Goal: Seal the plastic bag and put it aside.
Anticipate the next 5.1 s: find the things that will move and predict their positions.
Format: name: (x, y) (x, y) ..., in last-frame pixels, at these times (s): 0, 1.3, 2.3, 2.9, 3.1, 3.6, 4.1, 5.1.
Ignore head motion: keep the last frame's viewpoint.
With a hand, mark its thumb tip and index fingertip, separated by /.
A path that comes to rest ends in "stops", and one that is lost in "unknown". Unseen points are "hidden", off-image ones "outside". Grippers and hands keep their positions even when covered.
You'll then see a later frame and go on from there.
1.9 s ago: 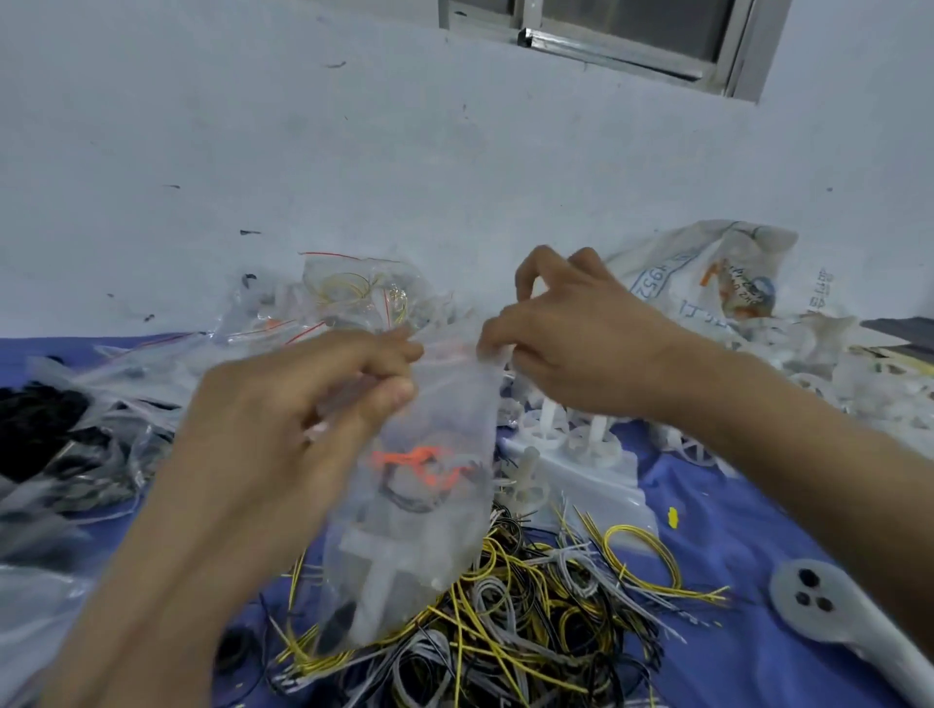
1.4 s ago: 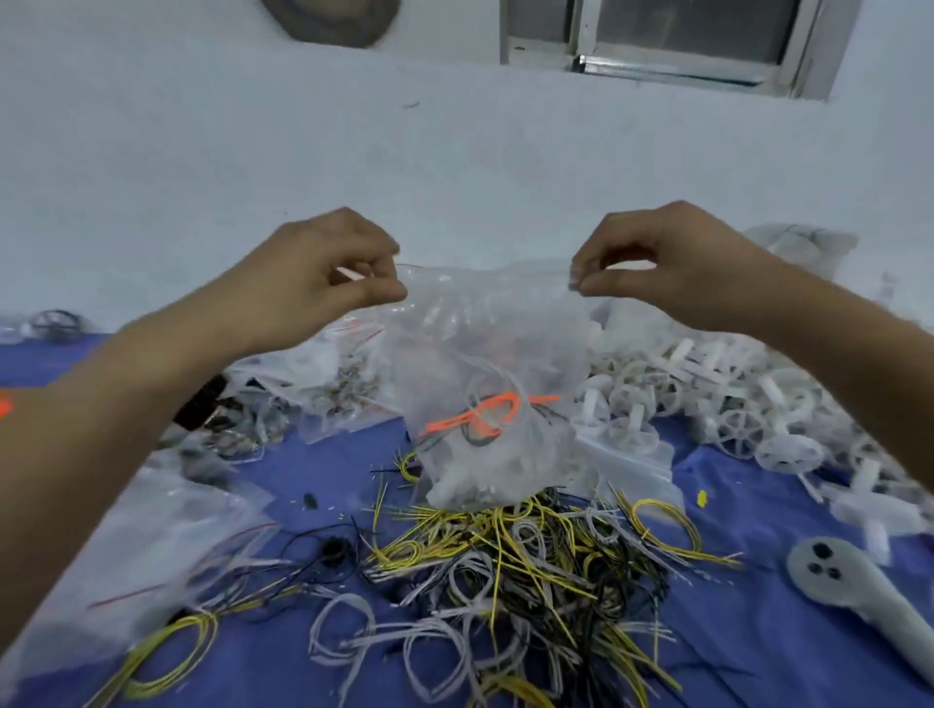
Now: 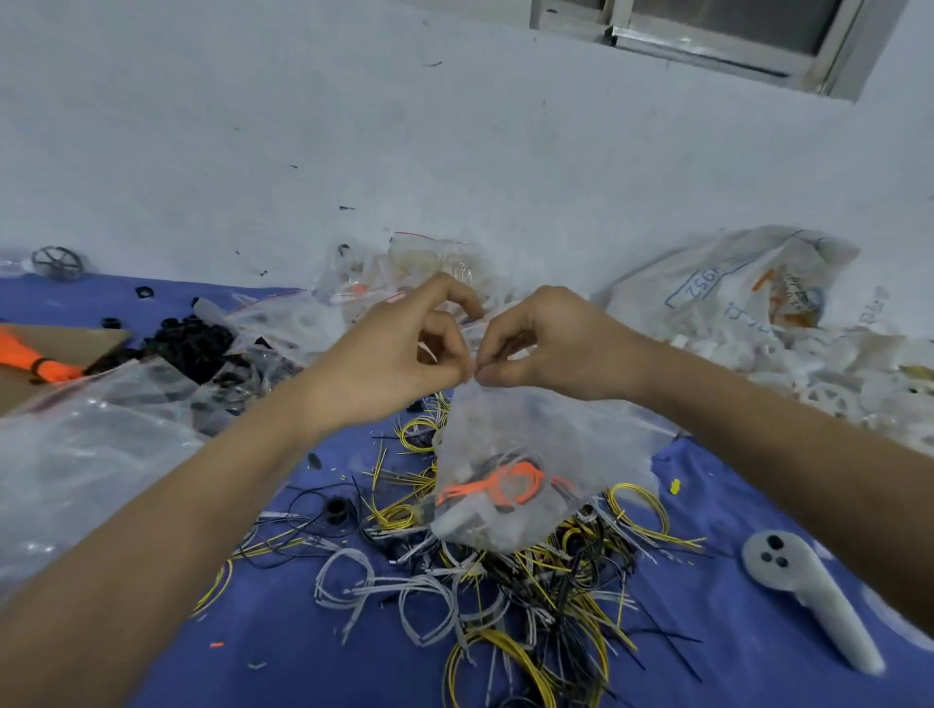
orange cable: (505, 483) (497, 494) (490, 497) (484, 499) (486, 499) (485, 497) (483, 491) (485, 488)
clear zip bag of parts: (525, 460) (514, 475) (498, 479) (492, 481) (494, 482) (491, 481) (490, 471) (496, 461)
left hand: (464, 370)/(481, 326) (480, 377)/(477, 382) (516, 386)/(509, 389) (536, 389)/(523, 394) (547, 394)/(529, 400) (542, 397)/(519, 395) (500, 385)/(457, 380) (436, 353)/(438, 367)
right hand: (483, 375)/(477, 373) (501, 378)/(505, 380) (533, 392)/(539, 393) (565, 397)/(572, 403) (561, 400)/(566, 404) (554, 400)/(560, 402) (595, 394)/(618, 407) (581, 463)/(586, 438)

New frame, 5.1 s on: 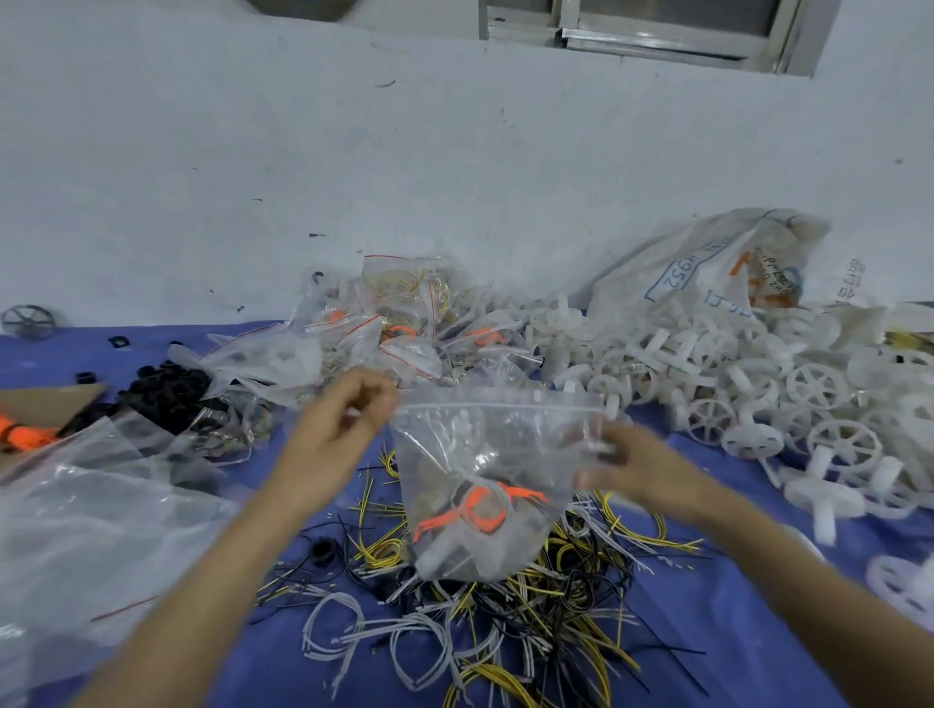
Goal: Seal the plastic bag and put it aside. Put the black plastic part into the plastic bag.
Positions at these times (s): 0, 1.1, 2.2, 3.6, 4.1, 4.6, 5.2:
orange cable: (480, 508) (469, 339) stops
clear zip bag of parts: (489, 479) (477, 354) stops
clear zip bag with red seal: hidden (91, 507) (228, 500) (153, 493) (240, 482) (258, 514) (261, 500)
small packet of hardware: hidden hidden hidden (221, 435) (299, 444) (325, 460) (298, 498)
left hand: (397, 392)/(401, 406) (247, 480)/(212, 425) (303, 540)/(295, 507) (201, 512)/(198, 503) (275, 507)/(276, 517) (276, 505)/(270, 537) (257, 503)/(272, 494)
right hand: (559, 488)/(561, 462) (418, 515)/(435, 468) (334, 546)/(318, 516) (242, 456)/(237, 459) (305, 431)/(287, 434) (347, 448)/(349, 453) (316, 487)/(313, 469)

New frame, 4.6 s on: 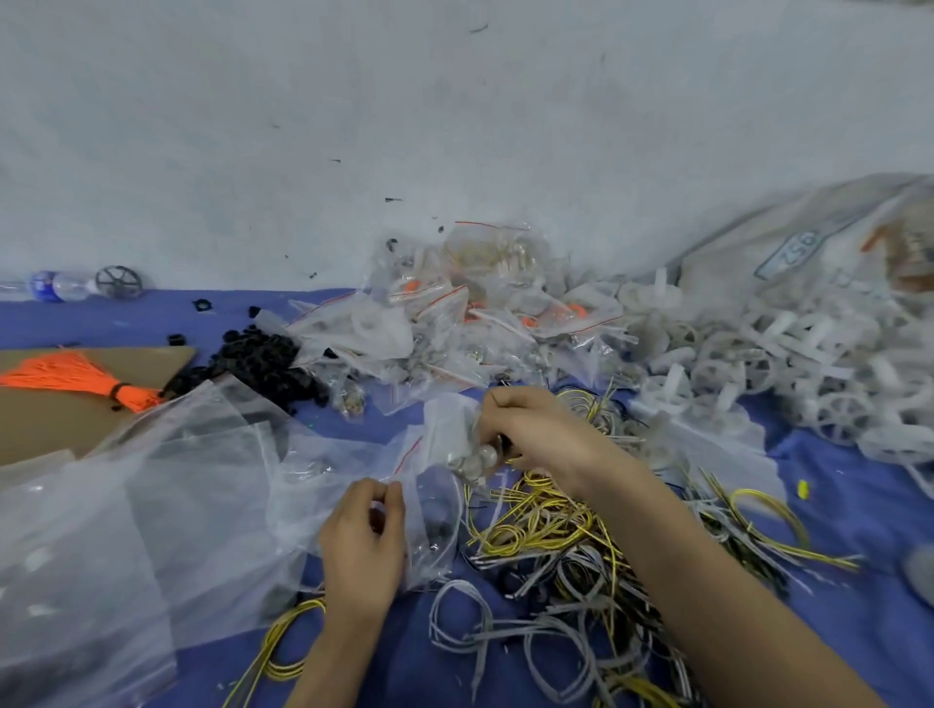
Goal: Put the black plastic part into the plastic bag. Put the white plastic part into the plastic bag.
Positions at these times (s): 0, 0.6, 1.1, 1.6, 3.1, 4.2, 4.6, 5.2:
clear zip bag with red seal: (368, 489) (368, 475) (430, 477) (432, 475) (440, 473) (416, 461) (400, 459) (420, 465)
small packet of hardware: (463, 442) (407, 475) (443, 527) (443, 502) hidden hidden hidden hidden
white plastic wheel: (652, 442) (652, 442) (652, 442) (651, 436) (456, 488) hidden hidden hidden
white plastic wheel: (552, 447) (552, 447) (552, 447) (552, 447) (550, 451) (429, 463) (415, 481) (427, 478)
left hand: (392, 483)/(390, 516) (381, 481)/(390, 472) (395, 486)/(408, 489) (409, 495)/(409, 484) (422, 491)/(428, 495) (418, 491)/(428, 494) (404, 490)/(413, 487) (403, 487)/(412, 489)
right hand: (479, 430)/(495, 436) (426, 465)/(419, 445) (421, 474)/(435, 487) (646, 405)/(634, 393) (540, 407)/(548, 423) (470, 462)/(451, 450) (436, 463)/(407, 459) (514, 448)/(518, 447)

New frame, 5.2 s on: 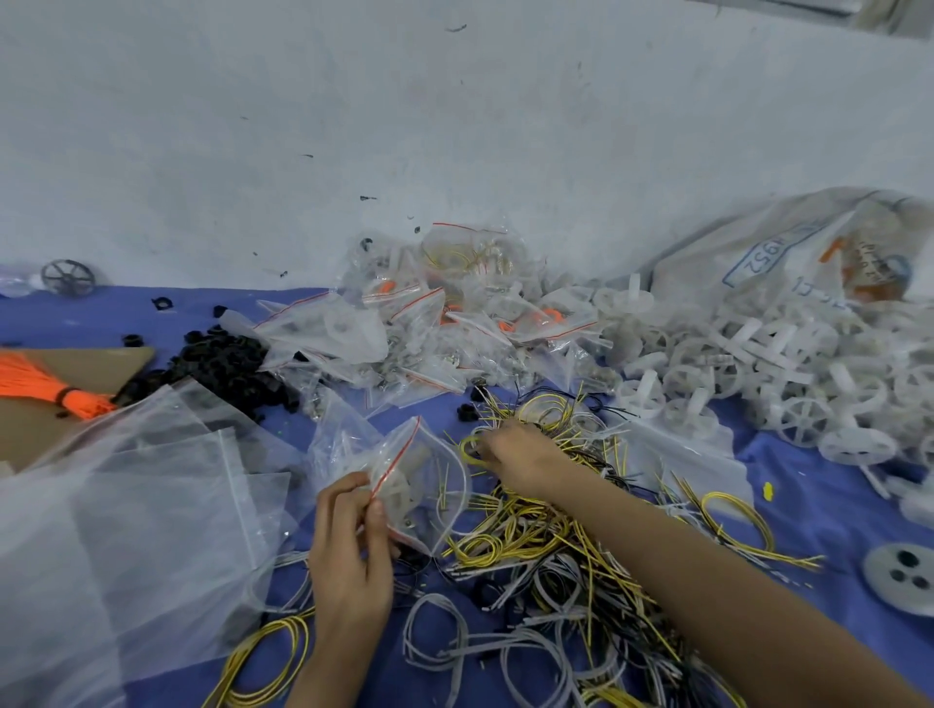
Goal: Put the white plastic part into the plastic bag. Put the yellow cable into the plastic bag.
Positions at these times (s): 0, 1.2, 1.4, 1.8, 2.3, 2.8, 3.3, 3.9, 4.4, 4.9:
clear zip bag with red seal: (394, 474) (388, 468) (374, 463) (379, 465) (397, 466) (393, 469) (368, 450) (404, 464) (403, 478) (404, 474)
coiled yellow cable: (479, 450) (492, 437) (456, 467) (464, 465) (506, 446) (501, 499) (408, 515) (408, 505) (397, 503) (397, 506)
coiled white cable: hidden hidden hidden hidden hidden (548, 412) (548, 412) (548, 412) (539, 411) (525, 416)
left hand: (376, 500)/(386, 501) (396, 508)/(435, 509) (449, 528)/(464, 516) (443, 522)/(446, 548) (447, 519)/(446, 548) (416, 507)/(433, 491) (394, 516)/(405, 470) (412, 511)/(391, 445) (389, 514)/(379, 446) (389, 515)/(382, 446)
right hand: (491, 454)/(495, 453) (487, 393)/(505, 417) (461, 428)/(464, 448) (475, 426)/(463, 426) (534, 399)/(517, 413) (502, 490)/(491, 483) (393, 502)/(374, 508) (439, 480)/(413, 475) (528, 438)/(514, 435) (537, 394)/(520, 391)

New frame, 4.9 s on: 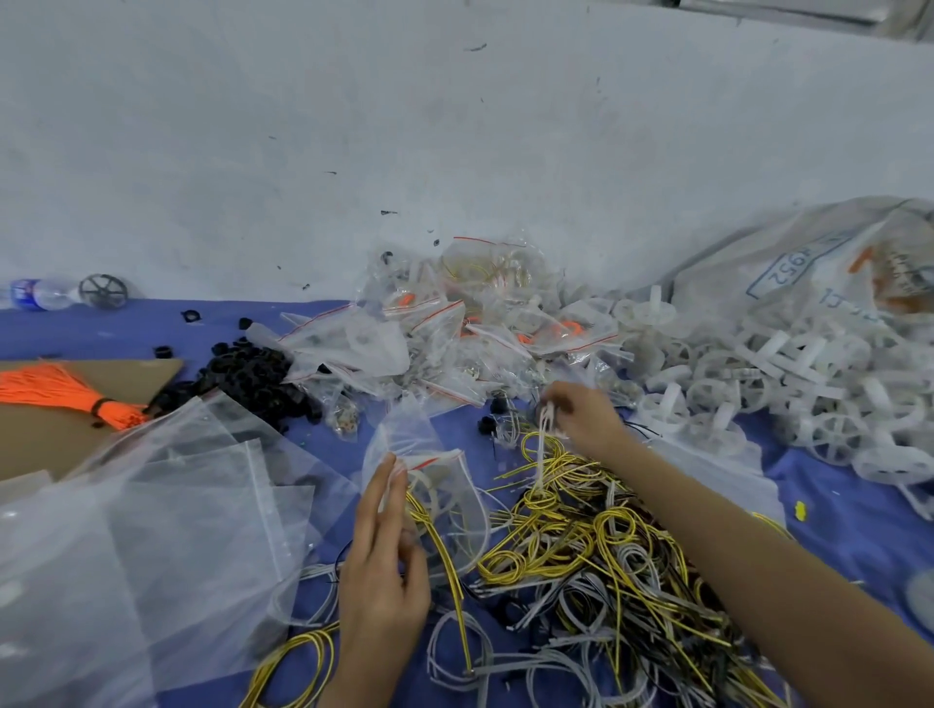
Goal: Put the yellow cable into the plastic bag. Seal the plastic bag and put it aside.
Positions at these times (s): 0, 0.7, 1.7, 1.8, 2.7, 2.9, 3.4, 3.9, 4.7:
clear zip bag with red seal: (429, 489) (416, 475) (448, 486) (450, 489) (448, 459) (437, 462) (469, 444) (483, 455) (500, 481)
white plastic wheel: (438, 511) hidden hidden hidden hidden hidden (451, 502) (464, 512) (472, 524)
coiled yellow cable: (423, 523) (449, 548) (422, 460) (424, 462) (474, 458) (446, 470) (476, 457) (489, 471) (506, 489)
coiled white cable: (547, 431) (439, 512) hidden hidden hidden hidden hidden hidden hidden
left hand: (414, 530)/(408, 461) (414, 544)/(427, 477) (491, 584)/(519, 540) (500, 615)/(516, 573) (411, 467)/(408, 477) (401, 445)/(389, 459) (378, 360)/(370, 375) (387, 364)/(405, 354) (449, 385)/(460, 355)
right hand: (560, 408)/(542, 405) (446, 522)/(438, 528) unknown

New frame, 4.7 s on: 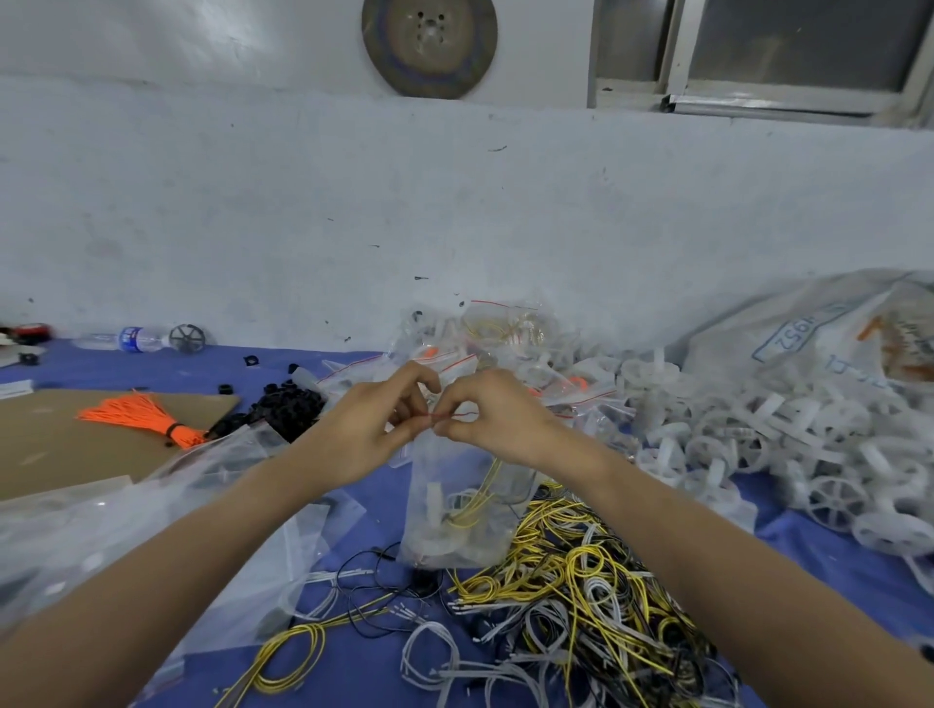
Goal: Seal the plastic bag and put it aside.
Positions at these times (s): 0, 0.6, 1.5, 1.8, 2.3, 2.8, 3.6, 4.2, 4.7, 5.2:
left hand: (429, 418)/(436, 395) (430, 422)/(426, 430) (446, 433)/(436, 436) (444, 437)/(440, 437) (448, 437)/(442, 437) (449, 433)/(445, 432) (446, 434)/(444, 436) (466, 439)/(457, 439) (462, 434)/(447, 438) (453, 436)/(436, 442)
right hand: (433, 422)/(429, 416) (436, 427)/(435, 426) (451, 431)/(451, 427) (449, 434)/(449, 429) (449, 438)/(451, 433) (448, 436)/(452, 430) (459, 430)/(462, 427) (462, 435)/(467, 431) (490, 428)/(494, 427) (516, 429)/(523, 430)

